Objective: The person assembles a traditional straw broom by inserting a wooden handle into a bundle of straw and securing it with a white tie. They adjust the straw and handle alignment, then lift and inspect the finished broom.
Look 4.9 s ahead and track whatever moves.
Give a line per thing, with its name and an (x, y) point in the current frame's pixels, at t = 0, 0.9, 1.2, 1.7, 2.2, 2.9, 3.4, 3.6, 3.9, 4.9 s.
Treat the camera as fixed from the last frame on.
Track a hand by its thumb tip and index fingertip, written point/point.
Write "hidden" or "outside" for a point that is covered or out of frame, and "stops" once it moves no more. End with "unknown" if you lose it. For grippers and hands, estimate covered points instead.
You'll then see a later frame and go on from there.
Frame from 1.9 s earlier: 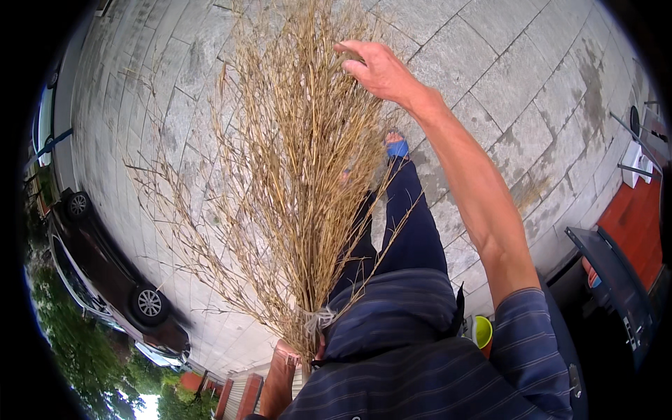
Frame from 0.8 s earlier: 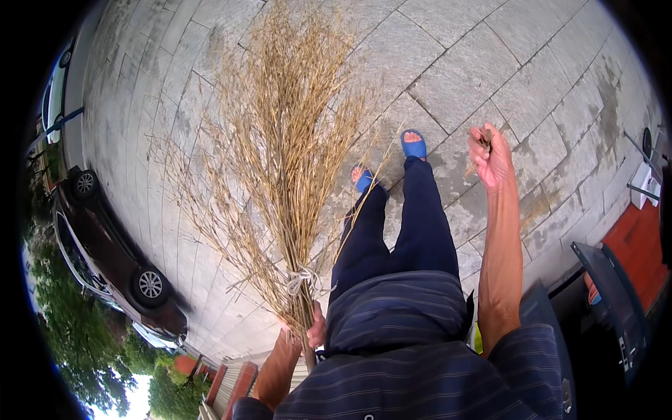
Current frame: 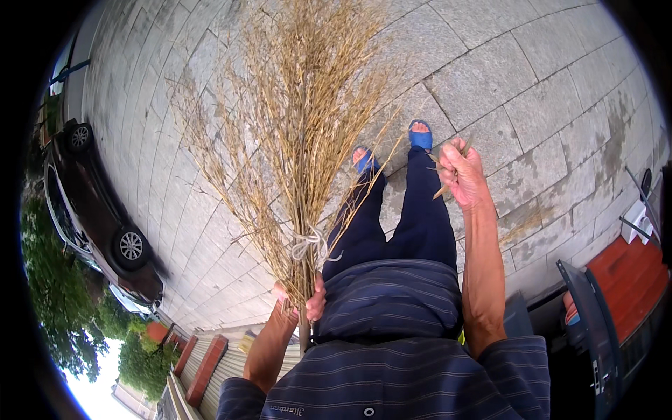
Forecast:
straw broom: (297, 152) (338, 152) (334, 151) (341, 154) (347, 156) (350, 157) (350, 158) (338, 152) (313, 142) (308, 139)
small bunch of dried leaves: (453, 166) (397, 148) (405, 150) (412, 101) (395, 71) (401, 76) (409, 77) (450, 66) (509, 128) (512, 141)
left hand: (281, 295)/(319, 289) (305, 297)/(342, 292) (304, 294)/(340, 290) (306, 297)/(343, 292) (309, 299)/(345, 292) (309, 299)/(345, 292) (308, 297)/(343, 291) (302, 295)/(339, 291) (289, 294)/(328, 289) (292, 285)/(323, 297)
right hand: (446, 144)/(456, 153) (381, 152)/(385, 157) (389, 144)/(392, 152) (396, 91)/(404, 87) (372, 53)/(368, 56) (369, 68)/(371, 64) (383, 50)/(390, 55) (436, 34)/(437, 43) (511, 94)/(508, 108) (514, 111)/(509, 112)

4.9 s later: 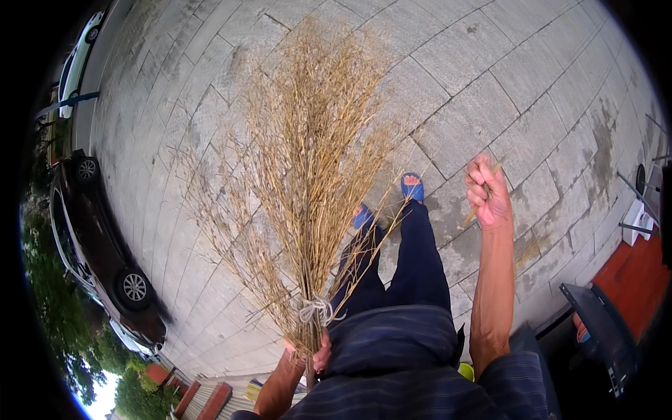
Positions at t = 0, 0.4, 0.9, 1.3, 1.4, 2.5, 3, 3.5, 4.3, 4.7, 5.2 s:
straw broom: (304, 205) (301, 198) (286, 186) (282, 175) (281, 169) (279, 158) (255, 131) (278, 74) (310, 45) (310, 39) (309, 36)
small bunch of dried leaves: (484, 190) (491, 202) (504, 194) (497, 190) (494, 192) (521, 198) (443, 102) outside outside outside outside
left hand: (294, 334)/(323, 343) (291, 329)/(327, 337) (298, 325)/(332, 315) (302, 320)/(337, 305) (303, 319)/(339, 303) (311, 276)/(296, 273) (283, 248)/(266, 246) (241, 215)/(224, 201) (258, 184)/(238, 169) (259, 176)/(239, 160) (255, 174)/(235, 155)
right hand: (484, 162)/(480, 163) (492, 174)/(487, 173) (503, 166)/(495, 165) (488, 165)/(481, 167) (484, 166)/(476, 169) (514, 175)/(509, 174) (422, 79)/(419, 86) outside outside outside outside

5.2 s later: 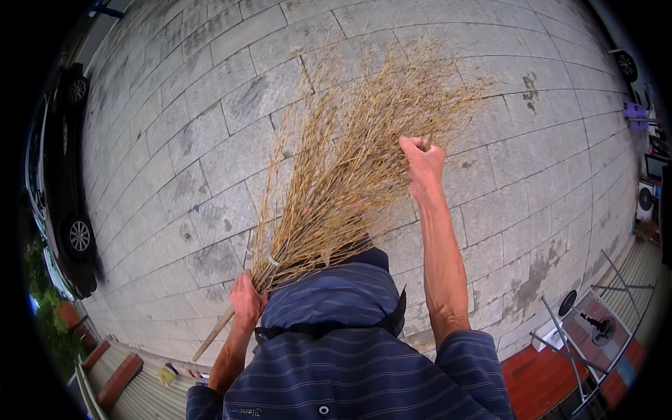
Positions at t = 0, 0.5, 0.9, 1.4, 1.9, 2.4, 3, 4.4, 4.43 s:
straw broom: (333, 181) (335, 188) (315, 180) (263, 163) (244, 167) (250, 74) outside outside outside
small bunch of dried leaves: (424, 146) (436, 149) (462, 179) (463, 209) hidden hidden hidden hidden hidden
left hand: (262, 287)/(251, 271) (266, 288)/(254, 273) (267, 289)/(252, 275) (256, 273)/(243, 267) (261, 248)/(251, 251) (252, 139)/(243, 140) (300, 20)/(289, 26) outside outside
right hand: (403, 139)/(406, 148) (421, 136)/(419, 145) (471, 153)/(464, 162) (473, 188)/(467, 191) (459, 137)/(457, 148) (463, 80)/(460, 87) (482, 2)/(481, 5) outside outside

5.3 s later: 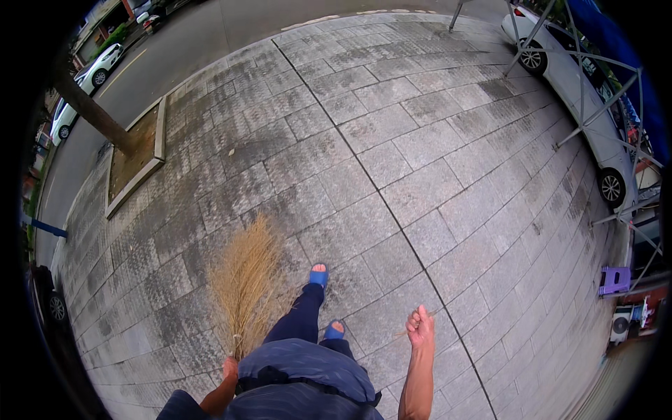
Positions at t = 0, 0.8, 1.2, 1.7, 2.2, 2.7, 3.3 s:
straw broom: (244, 294) (284, 126) (299, 109) (338, 38) (341, 38) (345, 8) (353, 2)
left hand: (234, 358)/(236, 362) (277, 173)/(270, 176) (293, 145)/(288, 150) (333, 55)/(327, 58) (347, 49)/(342, 50) (347, 16)/(345, 18) (365, 7)/(361, 9)
right hand: (422, 306)/(422, 314) (443, 170)/(443, 174) (435, 86)/(432, 86) (431, 75)/(429, 75) (431, 30)/(431, 32) (428, 35)/(427, 34) (422, 7)/(422, 8)

